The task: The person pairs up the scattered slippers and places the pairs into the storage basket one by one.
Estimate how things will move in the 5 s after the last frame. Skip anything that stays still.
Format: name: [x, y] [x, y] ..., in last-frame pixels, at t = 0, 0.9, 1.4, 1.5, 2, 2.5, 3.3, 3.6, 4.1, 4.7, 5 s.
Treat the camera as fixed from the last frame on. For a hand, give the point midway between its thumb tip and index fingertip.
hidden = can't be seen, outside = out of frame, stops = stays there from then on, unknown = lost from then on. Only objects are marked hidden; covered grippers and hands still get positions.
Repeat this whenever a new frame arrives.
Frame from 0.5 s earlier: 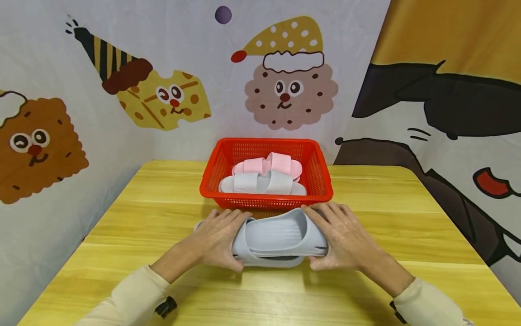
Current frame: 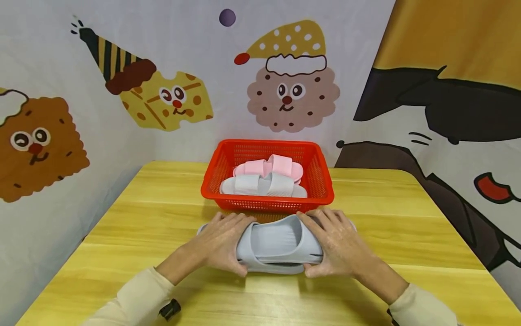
light blue-gray slipper: [246, 248] [249, 246] [250, 245] [250, 245] [251, 245] [252, 243] [245, 242] [240, 245] [237, 246] [235, 250] [233, 251]
light blue-gray slipper: [296, 242] [294, 243] [291, 242] [291, 242] [291, 243] [289, 241] [284, 241] [278, 242] [274, 243] [275, 247] [275, 249]
left hand: [253, 247] [257, 246] [260, 246] [260, 246] [261, 246] [262, 245] [256, 243] [252, 245] [246, 246] [244, 250] [243, 251]
right hand: [302, 241] [294, 241] [290, 243] [291, 242] [290, 243] [287, 243] [287, 240] [288, 243] [297, 220] [312, 197] [319, 192]

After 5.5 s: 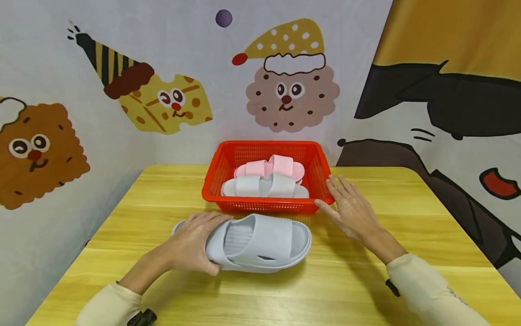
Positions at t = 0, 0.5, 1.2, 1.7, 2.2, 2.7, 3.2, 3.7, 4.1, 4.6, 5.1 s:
light blue-gray slipper: [218, 244] [209, 237] [206, 218] [212, 199] [223, 184] [237, 175] [248, 171] [255, 169] [259, 169] [261, 168] [264, 164]
light blue-gray slipper: [258, 241] [251, 234] [251, 212] [256, 189] [264, 173] [274, 165] [281, 159] [286, 157] [287, 156] [288, 152] [285, 147]
left hand: [229, 244] [221, 236] [219, 216] [224, 196] [235, 181] [245, 172] [254, 167] [259, 164] [262, 163] [265, 161] [261, 159]

